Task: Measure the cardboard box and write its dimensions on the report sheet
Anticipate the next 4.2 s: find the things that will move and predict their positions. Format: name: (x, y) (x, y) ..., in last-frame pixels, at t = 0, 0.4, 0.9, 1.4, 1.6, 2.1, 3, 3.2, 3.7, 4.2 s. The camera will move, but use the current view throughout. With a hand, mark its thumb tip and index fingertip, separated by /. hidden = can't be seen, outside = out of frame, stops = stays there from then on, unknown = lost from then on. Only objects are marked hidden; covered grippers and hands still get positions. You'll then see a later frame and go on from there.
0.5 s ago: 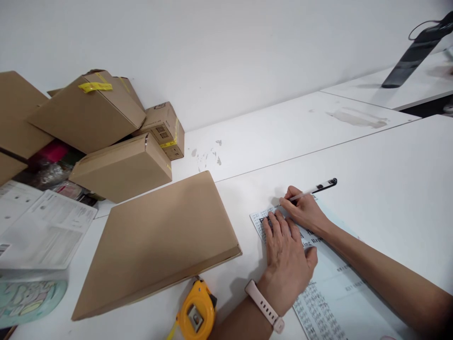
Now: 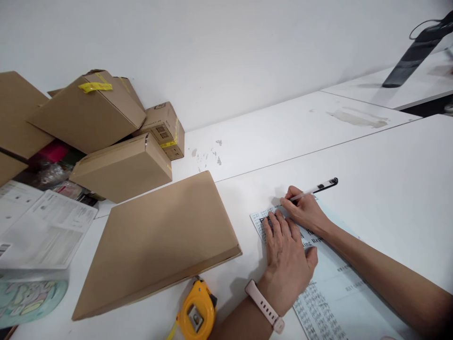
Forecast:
black and white pen: (309, 192) (310, 192) (311, 192) (311, 192) (311, 192) (311, 191) (297, 216) (299, 233) (299, 233) hidden
yellow tape measure: (196, 314) (196, 314) (196, 314) (196, 314) (196, 314) (196, 314) (196, 314) (200, 313) outside outside
left hand: (316, 244)/(288, 216) (316, 244)/(288, 217) (316, 245)/(288, 217) (315, 244)/(288, 216) (316, 244)/(288, 217) (315, 244)/(288, 216) (274, 333)/(271, 319) (209, 331)/(183, 303) outside outside/(68, 324)
right hand: (283, 200)/(290, 205) (282, 200)/(290, 204) (283, 200)/(291, 204) (284, 200)/(292, 203) (284, 199)/(292, 204) (283, 200)/(291, 204) (293, 193)/(282, 185) (306, 188)/(293, 169) outside (192, 263)/(232, 275)

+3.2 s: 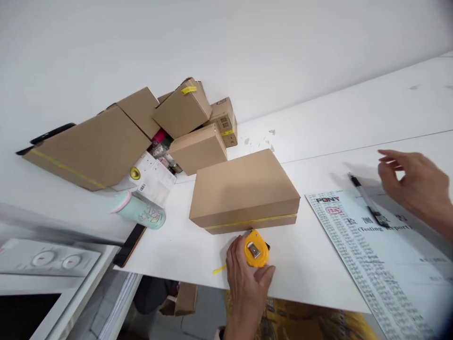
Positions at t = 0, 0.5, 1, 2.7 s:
yellow tape measure: (256, 250) (260, 259) (199, 217) (173, 199)
left hand: (263, 262)/(245, 237) (236, 260)/(255, 245) (186, 221)/(198, 210) (164, 198)/(177, 191)
right hand: (386, 162)/(371, 147) (292, 229)/(291, 262) (283, 176)/(304, 198) (277, 158)/(290, 173)

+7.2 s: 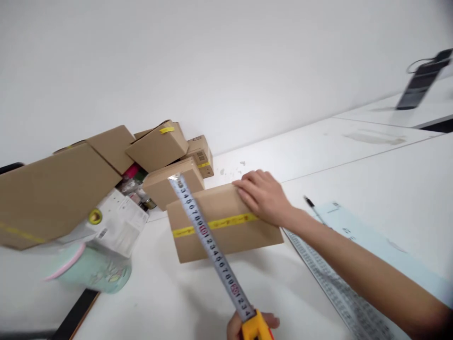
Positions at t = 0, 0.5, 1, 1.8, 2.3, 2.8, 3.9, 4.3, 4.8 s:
black and white pen: (316, 212) (316, 212) (316, 212) (338, 197) (349, 200) (338, 196) (331, 197) stops
yellow tape measure: hidden hidden (325, 326) (279, 255) stops
flat cardboard box with yellow tape: (224, 222) (210, 219) stops
right hand: (240, 190)/(234, 187) (364, 210)/(320, 204) (340, 266)/(341, 283) (322, 188)/(324, 187) (303, 200)/(309, 207) (304, 202)/(309, 206) (303, 205)/(313, 212) stops

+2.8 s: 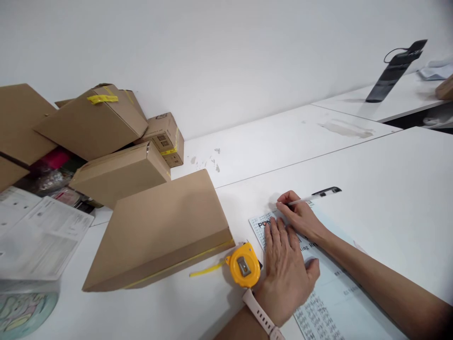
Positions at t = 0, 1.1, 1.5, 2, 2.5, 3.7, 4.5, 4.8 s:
right hand: (275, 203)/(280, 206) (274, 206)/(284, 213) stops

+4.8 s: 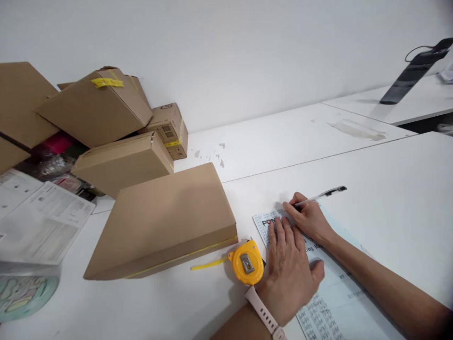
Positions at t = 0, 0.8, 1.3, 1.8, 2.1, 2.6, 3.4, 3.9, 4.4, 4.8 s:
black and white pen: (316, 197) (315, 197) (315, 197) (316, 197) (315, 197) (315, 196) (315, 196) (319, 215) (292, 228) (292, 228)
yellow tape measure: (247, 263) (247, 263) (247, 263) (247, 263) (247, 263) (247, 263) (247, 263) (247, 263) (247, 263) (250, 280)
left hand: (324, 259)/(294, 223) (324, 259)/(294, 224) (324, 259)/(295, 224) (325, 259)/(295, 224) (324, 259)/(294, 224) (324, 259)/(294, 225) (324, 259)/(294, 224) (323, 259)/(294, 225) (296, 281)/(286, 255) (259, 285)/(244, 250)
right hand: (283, 204)/(293, 211) (284, 204)/(292, 211) (284, 203)/(292, 211) (285, 203)/(293, 210) (285, 204)/(293, 211) (285, 203)/(293, 210) (287, 204)/(294, 209) (290, 200)/(289, 200) (296, 203)/(280, 193) (301, 198)/(291, 197)

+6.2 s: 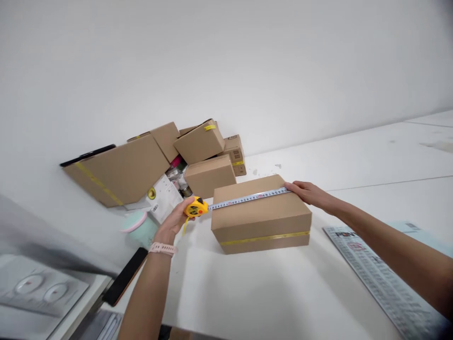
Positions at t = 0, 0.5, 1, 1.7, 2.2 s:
yellow tape measure: (196, 208) (209, 229) (238, 276) (299, 268) (303, 270)
right hand: (283, 183)/(291, 196) (281, 185)/(289, 200) (272, 162)/(281, 173) (251, 178)/(265, 180) (250, 177)/(264, 180)

